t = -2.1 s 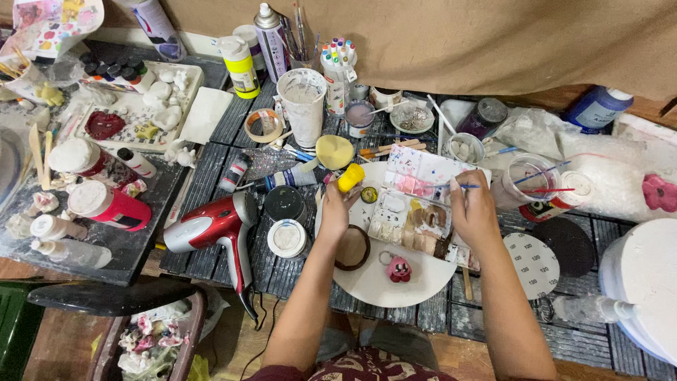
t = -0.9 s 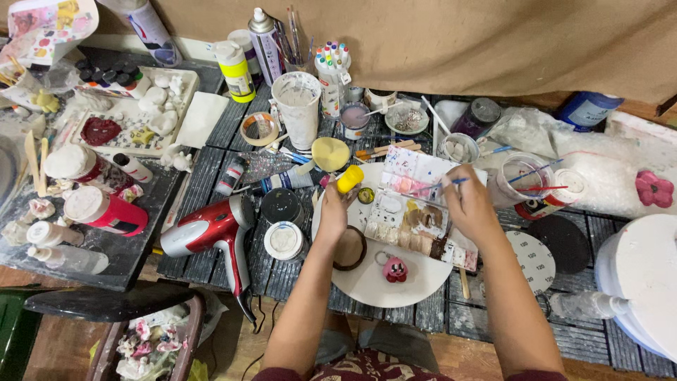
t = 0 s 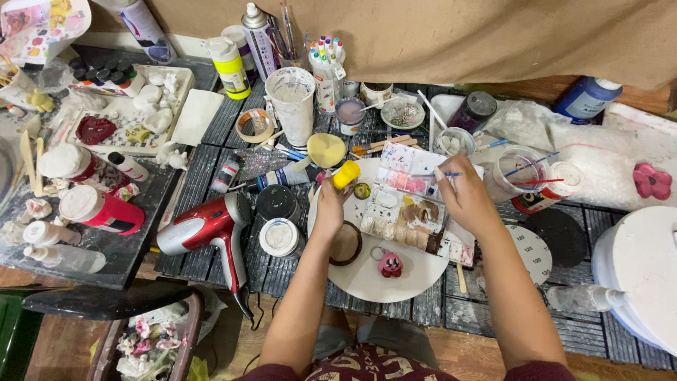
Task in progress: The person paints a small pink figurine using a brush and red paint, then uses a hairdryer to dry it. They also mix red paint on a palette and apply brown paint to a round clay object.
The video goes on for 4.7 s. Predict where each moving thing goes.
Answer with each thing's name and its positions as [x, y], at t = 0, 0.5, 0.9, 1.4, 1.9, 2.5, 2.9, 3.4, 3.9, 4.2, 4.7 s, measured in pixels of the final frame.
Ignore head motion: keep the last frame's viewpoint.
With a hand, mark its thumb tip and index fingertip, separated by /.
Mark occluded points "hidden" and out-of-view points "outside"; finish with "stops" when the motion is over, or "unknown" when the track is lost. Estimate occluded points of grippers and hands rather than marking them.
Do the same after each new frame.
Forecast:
small yellow paint bottle: [345, 175] [345, 175] [348, 173] [350, 169] [341, 178] [322, 194] [319, 198] [324, 204] [326, 205] [327, 203] [325, 198]
thin blue paintbrush: [437, 175] [437, 177] [439, 176] [441, 178] [455, 198] [447, 193] [446, 193] [457, 203] [445, 200] [441, 199] [445, 207]
left hand: [324, 178]/[342, 170] [325, 178]/[342, 171] [328, 175]/[347, 172] [331, 170]/[351, 168] [320, 180]/[337, 176] [311, 201]/[314, 193] [299, 203]/[309, 192] [313, 209]/[318, 197] [305, 207]/[322, 198] [305, 205]/[323, 195] [303, 200]/[325, 196]
right hand: [439, 178]/[443, 175] [435, 180]/[440, 178] [441, 176]/[445, 175] [444, 177]/[451, 178] [457, 204]/[461, 198] [459, 200]/[460, 195] [457, 201]/[457, 193] [467, 210]/[465, 203] [457, 205]/[454, 196] [457, 208]/[454, 193] [359, 204]/[355, 173]

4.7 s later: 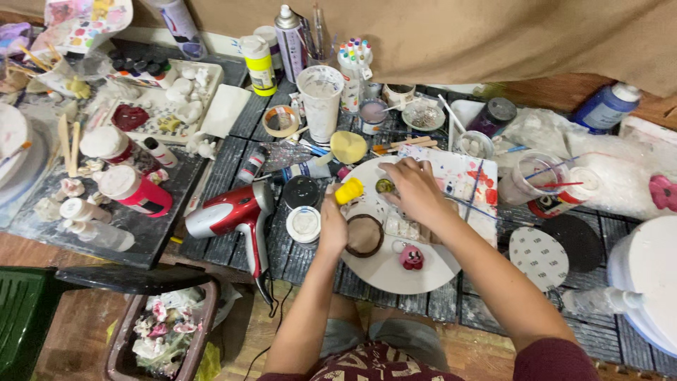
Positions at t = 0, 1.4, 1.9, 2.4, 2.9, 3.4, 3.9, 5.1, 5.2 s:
small yellow paint bottle: [348, 190] [389, 200] [393, 179] [371, 186] [360, 172] [374, 176] stops
black paint bottle cap: [384, 186] [406, 196] [408, 173] [387, 179] [380, 174] [375, 169] stops
thin blue paintbrush: [465, 204] [465, 204] [465, 204] [465, 204] [465, 204] [465, 204] [465, 204] [499, 198] [502, 199]
left hand: [328, 190]/[348, 188] [367, 193]/[375, 208] [396, 189]/[375, 177] [361, 184]/[368, 192] [298, 172]/[296, 158] [276, 207]/[276, 189] [364, 243]/[370, 219] [412, 267]/[409, 238] [411, 271]/[410, 240]
right hand: [382, 197]/[381, 167] [409, 211]/[408, 181] [416, 160]/[412, 192] [384, 182]/[389, 169] [363, 173]/[382, 156] [400, 165]/[401, 143] [497, 214]/[499, 204] [503, 205]/[503, 198] [506, 208]/[507, 201]

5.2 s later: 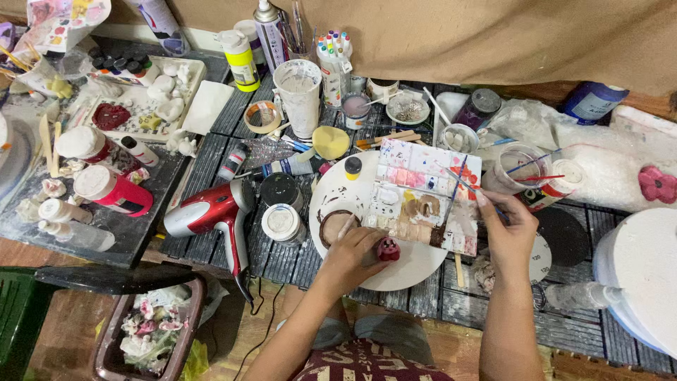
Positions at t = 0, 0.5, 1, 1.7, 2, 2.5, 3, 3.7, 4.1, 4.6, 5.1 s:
thin blue paintbrush: [478, 192] [491, 210] [516, 259] outside outside [528, 380] [520, 368] [515, 356] [502, 356] [493, 348] [471, 363]
pink figurine keychain: [387, 250] [382, 244] [361, 298] [374, 355] [372, 352] [355, 309] [362, 302] [362, 297] [367, 299] [346, 310] [358, 302]
left hand: [386, 265]/[384, 234] [378, 267]/[364, 219] [366, 322]/[334, 266] [377, 378]/[348, 337] [374, 377]/[347, 343] [328, 303]/[353, 278] [340, 295]/[371, 282] [337, 295]/[369, 280] [340, 298]/[374, 281] [358, 317]/[359, 287] [337, 298]/[370, 278]
right hand: [481, 200]/[483, 193] [498, 225]/[499, 213] [540, 293]/[521, 296] outside outside outside outside/[535, 379] [549, 373]/[535, 368] [538, 373]/[528, 362] [526, 362]/[511, 358] [491, 370]/[480, 369]

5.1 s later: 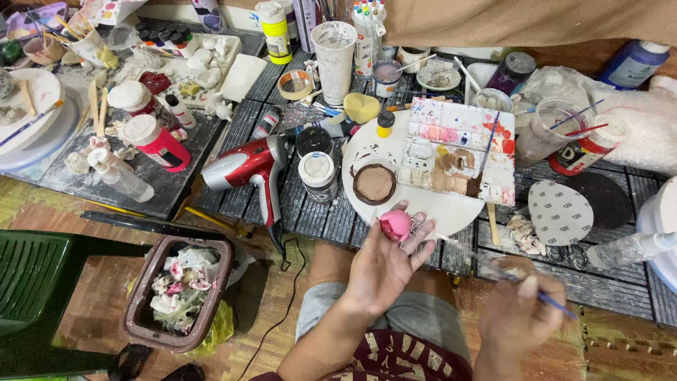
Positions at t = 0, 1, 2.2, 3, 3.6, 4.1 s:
thin blue paintbrush: [510, 277] [482, 288] [484, 285] [514, 289] [533, 230] [455, 158]
pink figurine keychain: [395, 225] [400, 229] [398, 229] [396, 227] [386, 222] [354, 217]
left hand: [375, 220]/[406, 206] [380, 229]/[411, 207] [378, 229]/[406, 208] [376, 224]/[407, 205] [371, 224]/[390, 205] [338, 216]/[366, 201]
right hand: [530, 282]/[518, 286] [486, 289]/[495, 286] [489, 287]/[497, 287] [522, 284]/[524, 286] [542, 232]/[541, 231] [460, 165]/[463, 156]

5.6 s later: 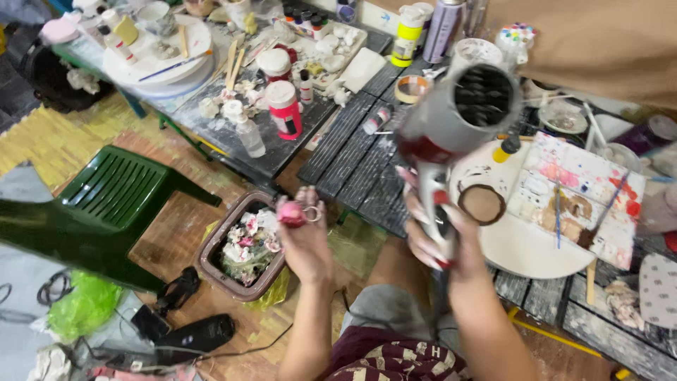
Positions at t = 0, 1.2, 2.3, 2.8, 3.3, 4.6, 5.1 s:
pink figurine keychain: [291, 214] [485, 233] [476, 234] [474, 234] [470, 235] [330, 219] [318, 218]
red and silver hairdryer: [444, 132] [596, 280] [615, 286] [652, 280] [598, 268] [414, 139] [349, 157]
left hand: [273, 220]/[284, 196] [471, 231]/[486, 214] [461, 231]/[479, 214] [459, 230]/[480, 213] [454, 234]/[472, 215] [310, 228]/[321, 195] [302, 227]/[310, 198]
right hand: [454, 210]/[404, 177] [568, 318]/[607, 305] [563, 321]/[609, 301] [584, 326]/[579, 296] [570, 306]/[608, 297] [412, 203]/[442, 170] [353, 194]/[374, 173]

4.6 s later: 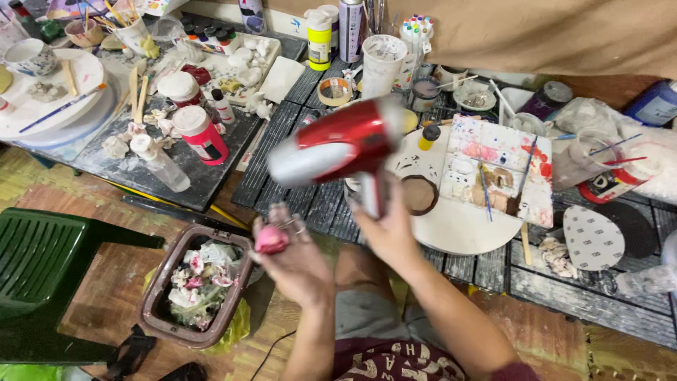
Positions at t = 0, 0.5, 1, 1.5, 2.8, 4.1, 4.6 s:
pink figurine keychain: [271, 239] [261, 239] [358, 221] [482, 249] [470, 230] [435, 221] [450, 233]
red and silver hairdryer: [344, 143] [290, 168] stops
left hand: [249, 254]/[258, 216] [243, 253]/[250, 220] [344, 222]/[358, 200] [492, 268]/[467, 218] [472, 243]/[484, 209] [419, 211]/[444, 205] [434, 228]/[461, 217]
right hand: [354, 207]/[378, 169] [300, 205]/[319, 180] [403, 239]/[400, 221] [518, 267]/[503, 245] [501, 251]/[494, 234] [525, 267]/[524, 247] [458, 254]/[485, 224]

